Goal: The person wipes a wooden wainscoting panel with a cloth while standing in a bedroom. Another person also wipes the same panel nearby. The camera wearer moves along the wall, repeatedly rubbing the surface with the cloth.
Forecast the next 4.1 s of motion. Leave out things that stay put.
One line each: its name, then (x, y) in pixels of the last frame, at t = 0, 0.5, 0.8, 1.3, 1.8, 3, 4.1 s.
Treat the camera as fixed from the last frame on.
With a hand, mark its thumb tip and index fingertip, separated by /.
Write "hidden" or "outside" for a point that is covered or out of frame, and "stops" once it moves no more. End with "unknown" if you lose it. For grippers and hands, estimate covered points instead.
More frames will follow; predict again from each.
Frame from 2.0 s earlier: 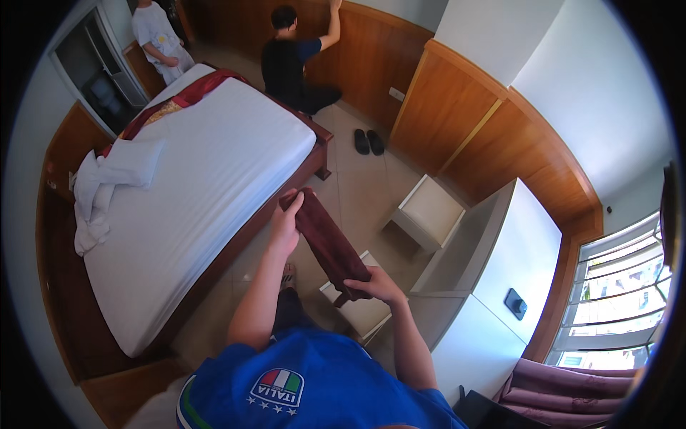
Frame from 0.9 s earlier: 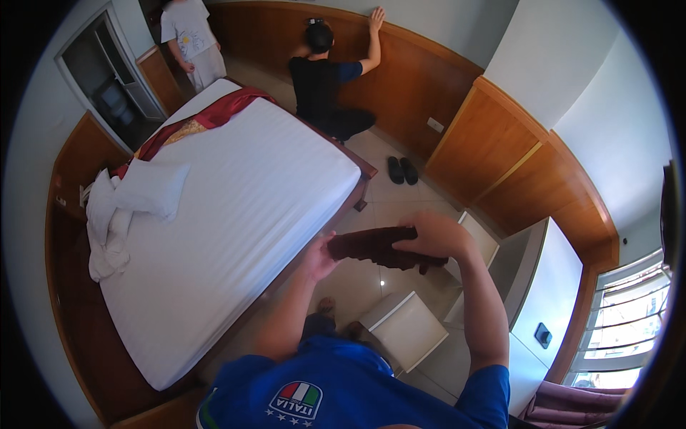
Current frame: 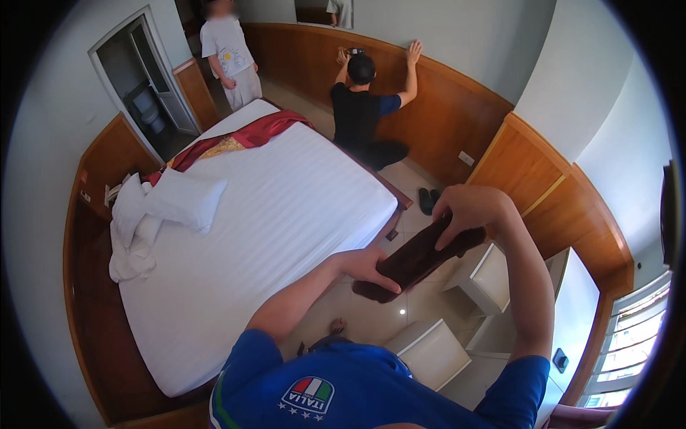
dark red cloth: (416, 258) (375, 279) (373, 286) (379, 262) (371, 254) (451, 187) (437, 140)
left hand: (396, 293)/(395, 283) (379, 259)/(388, 265) (377, 277)/(382, 281) (364, 259)/(370, 263) (360, 244)/(366, 247) (455, 182)/(452, 168) (435, 123)/(425, 109)
right hand: (443, 247)/(443, 229) (401, 265)/(384, 278) (386, 276)/(375, 287) (383, 264)/(379, 265) (377, 255)/(373, 257) (448, 199)/(450, 180) (443, 136)/(439, 128)

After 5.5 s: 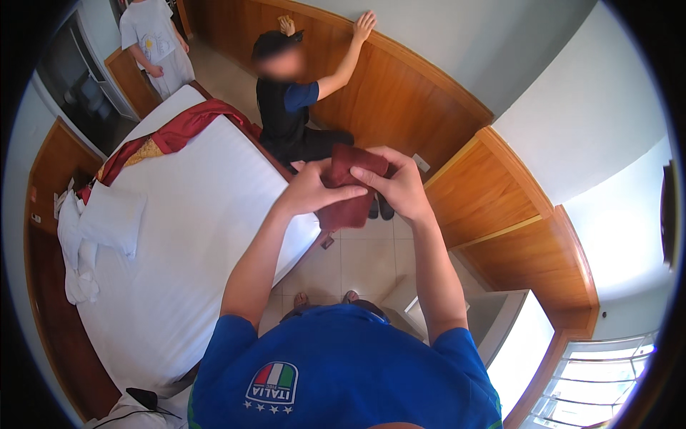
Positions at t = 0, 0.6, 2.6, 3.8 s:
dark red cloth: (348, 187) (385, 217) (515, 180) (523, 216)
left hand: (361, 193)/(358, 173) (388, 208)/(386, 202) (519, 123)/(525, 109) (528, 136)/(537, 118)
right hand: (356, 173)/(358, 159) (476, 193)/(479, 190) (511, 187)/(521, 179) (526, 213)/(535, 217)

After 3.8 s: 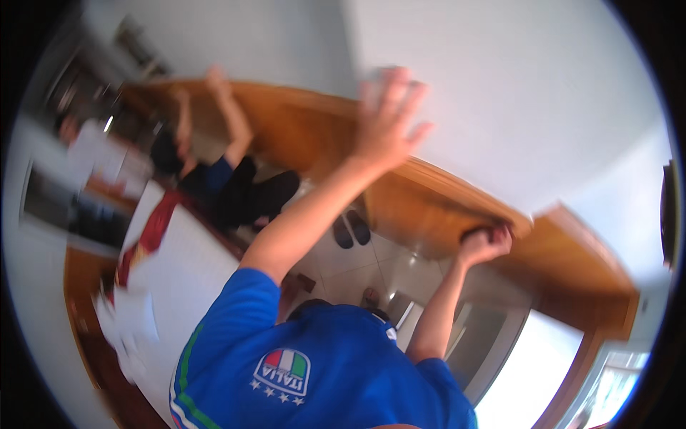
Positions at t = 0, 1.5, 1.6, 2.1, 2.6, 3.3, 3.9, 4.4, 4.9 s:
dark red cloth: (488, 233) (355, 226) (349, 212) (372, 173) (365, 192) (377, 176) (393, 175) (402, 189) (370, 176)
left hand: (428, 126)/(422, 88) (345, 211)/(352, 210) (338, 201)/(345, 199) (379, 182)/(365, 168) (363, 190)/(358, 181) (383, 185)/(370, 173) (401, 182)/(386, 172) (412, 195)/(396, 186) (376, 177)/(364, 174)
right hand: (492, 227)/(508, 229) (421, 196)/(428, 183) (481, 157)/(486, 147) (515, 99)/(530, 84) (514, 100)/(529, 84) (517, 101)/(532, 89) (419, 213)/(420, 210) (401, 202)/(396, 188) (391, 193)/(385, 185)

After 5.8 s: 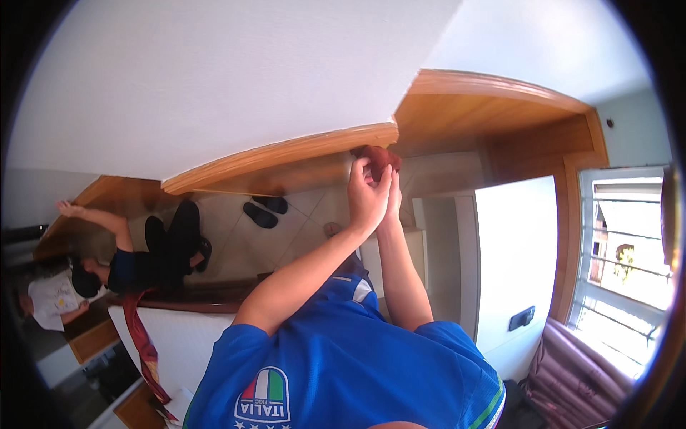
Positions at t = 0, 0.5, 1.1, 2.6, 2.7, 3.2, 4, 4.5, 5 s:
dark red cloth: (378, 161) (373, 157) (241, 190) (250, 190) (260, 190) (265, 191) (255, 184) (297, 178) (266, 225)
left hand: (389, 169)/(371, 161) (368, 164)/(355, 157) (230, 191)/(234, 187) (245, 192)/(241, 190) (252, 192)/(246, 190) (257, 195)/(251, 191) (263, 184)/(257, 183) (291, 178)/(287, 171) (254, 225)/(258, 204)
right hand: (401, 172)/(389, 163) (382, 163)/(369, 159) (258, 193)/(260, 185) (225, 100)/(193, 72) (226, 93)/(199, 68) (235, 90)/(216, 65) (221, 93)/(199, 60) (204, 101)/(190, 74) (265, 242)/(253, 189)

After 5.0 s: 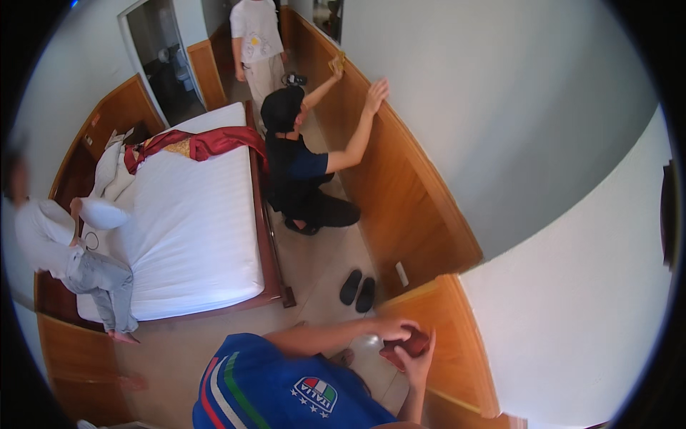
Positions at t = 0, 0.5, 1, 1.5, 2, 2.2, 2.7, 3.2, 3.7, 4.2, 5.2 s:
dark red cloth: (406, 345) (410, 342) (424, 330) (435, 335) (409, 332) (411, 330) (440, 350) (420, 355) (440, 370) (437, 372) (449, 390)
left hand: (405, 336)/(419, 334) (370, 313)/(370, 301) (345, 324)/(345, 315) (357, 330)/(357, 323) (364, 337)/(365, 329) (362, 343)/(362, 335) (380, 341)/(380, 335) (374, 346)/(373, 339) (393, 353)/(392, 347) (383, 350)/(382, 343) (392, 352)/(392, 345)
right hand: (396, 350)/(432, 329) (423, 344)/(420, 334) (438, 339)/(440, 330) (450, 348)/(449, 336) (420, 340)/(418, 329) (425, 342)/(422, 331) (452, 363)/(451, 351) (436, 364)/(435, 355) (453, 382)/(453, 374) (453, 380)/(452, 369) (461, 398)/(462, 388)

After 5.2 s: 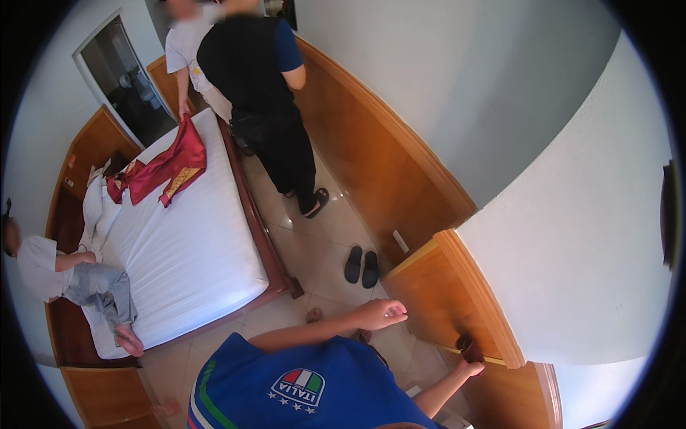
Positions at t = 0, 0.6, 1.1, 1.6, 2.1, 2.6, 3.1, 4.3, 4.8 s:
dark red cloth: (469, 349) (463, 353) (444, 348) (468, 355) (487, 364) (388, 303) (377, 276) (410, 262) (426, 240)
left hand: (404, 319)/(403, 312) (381, 317)/(381, 311) (380, 323)/(378, 317) (396, 322)/(394, 316) (383, 314)/(383, 308) (387, 314)/(389, 295) (381, 274)/(380, 268) (405, 270)/(404, 269) (415, 247)/(417, 247)
right hand: (483, 354)/(482, 344) (482, 356)/(476, 351) (463, 350)/(459, 340) (486, 362)/(482, 353) (502, 375)/(503, 365) (407, 296)/(403, 286) (491, 282)/(500, 273) (557, 274)/(570, 268) (549, 266)/(558, 259)

